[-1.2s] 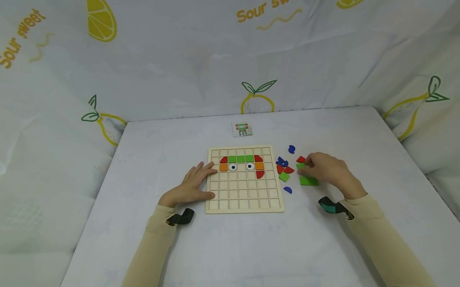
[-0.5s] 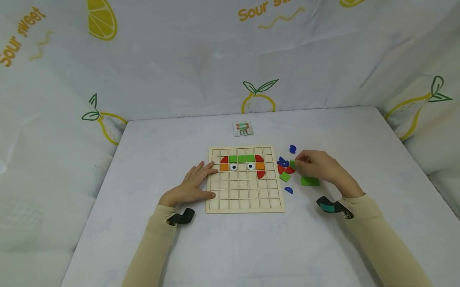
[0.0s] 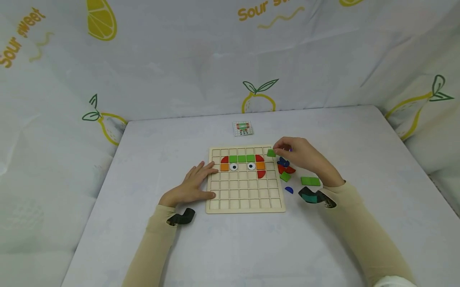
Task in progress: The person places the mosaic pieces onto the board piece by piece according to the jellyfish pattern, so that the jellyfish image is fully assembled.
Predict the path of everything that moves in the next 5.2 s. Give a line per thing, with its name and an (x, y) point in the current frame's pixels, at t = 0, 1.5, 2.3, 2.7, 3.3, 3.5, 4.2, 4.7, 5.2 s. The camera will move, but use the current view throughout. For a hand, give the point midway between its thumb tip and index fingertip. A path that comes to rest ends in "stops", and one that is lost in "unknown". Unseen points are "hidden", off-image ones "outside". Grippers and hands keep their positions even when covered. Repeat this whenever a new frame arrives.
green square tile: (272, 153) (252, 174) stops
green square tile: (315, 181) (315, 181) (315, 181) (315, 181) (315, 181) (315, 181) (315, 180) (297, 162) (268, 154)
right hand: (280, 152) (258, 173) (260, 170) (279, 164) (315, 171) (318, 175) (321, 182) (303, 165) (275, 157)

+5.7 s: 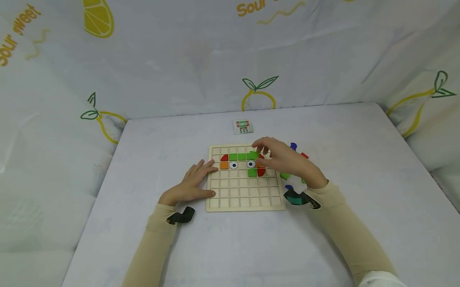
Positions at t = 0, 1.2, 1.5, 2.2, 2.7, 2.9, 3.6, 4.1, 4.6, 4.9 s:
green square tile: (254, 155) (242, 173) stops
green square tile: (285, 175) hidden hidden hidden hidden (284, 173) (286, 169) (263, 169) (239, 169) (237, 174)
right hand: (260, 157) (249, 178) (250, 179) (274, 169) (290, 176) (291, 177) (291, 170) (266, 170) (247, 174) (243, 178)

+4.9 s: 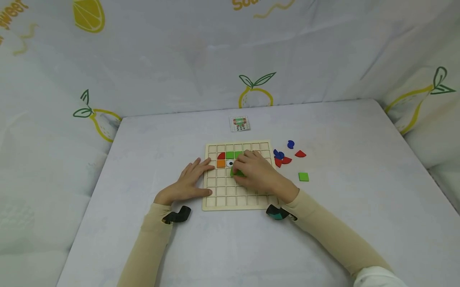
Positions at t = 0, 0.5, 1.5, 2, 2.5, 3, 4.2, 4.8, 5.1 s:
red quarter-circle tile: (287, 160) (287, 160) (287, 160) (287, 160) (287, 160) (287, 160) (287, 159) (287, 151) (277, 147)
right hand: (240, 177) (238, 180) (237, 175) (238, 177) (257, 163) (290, 161) (291, 162) (288, 153) (282, 148)

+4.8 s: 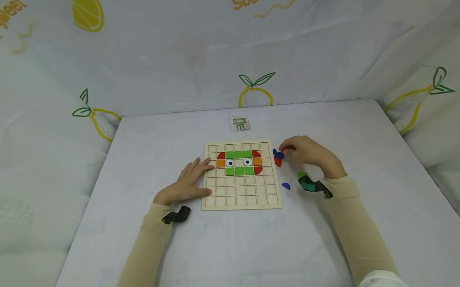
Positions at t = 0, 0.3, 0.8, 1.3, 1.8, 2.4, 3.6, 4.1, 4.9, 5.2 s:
red quarter-circle tile: (287, 151) (277, 147) (268, 144) (239, 145) (224, 158) (221, 169) stops
right hand: (288, 153) (282, 148) (273, 141) (246, 144) (231, 157) (222, 167) (228, 161) (255, 138) (287, 151) (289, 156)

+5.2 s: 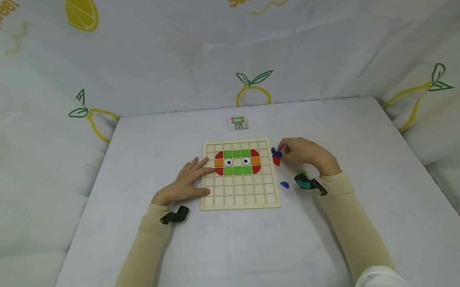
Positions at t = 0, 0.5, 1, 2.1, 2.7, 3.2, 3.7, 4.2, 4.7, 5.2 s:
green square tile: (302, 173) (300, 175) hidden (243, 170) (239, 179) stops
right hand: (288, 155) (300, 172) (286, 163) (246, 169) (243, 179) (244, 179) (265, 154) (294, 145) (306, 156) (304, 153)

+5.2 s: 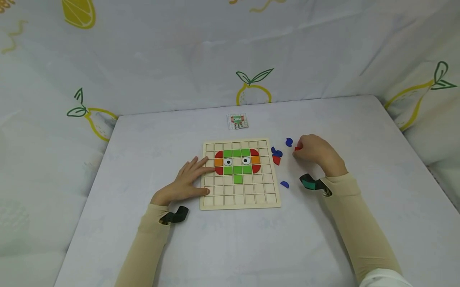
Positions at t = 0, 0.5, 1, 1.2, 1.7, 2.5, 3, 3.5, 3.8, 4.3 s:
red quarter-circle tile: (298, 147) (287, 144) (261, 159) (255, 166) (248, 178) stops
right hand: (304, 153) (290, 146) (266, 161) (259, 168) (252, 182) (250, 182) (251, 180) (273, 159) (281, 160) (282, 160)

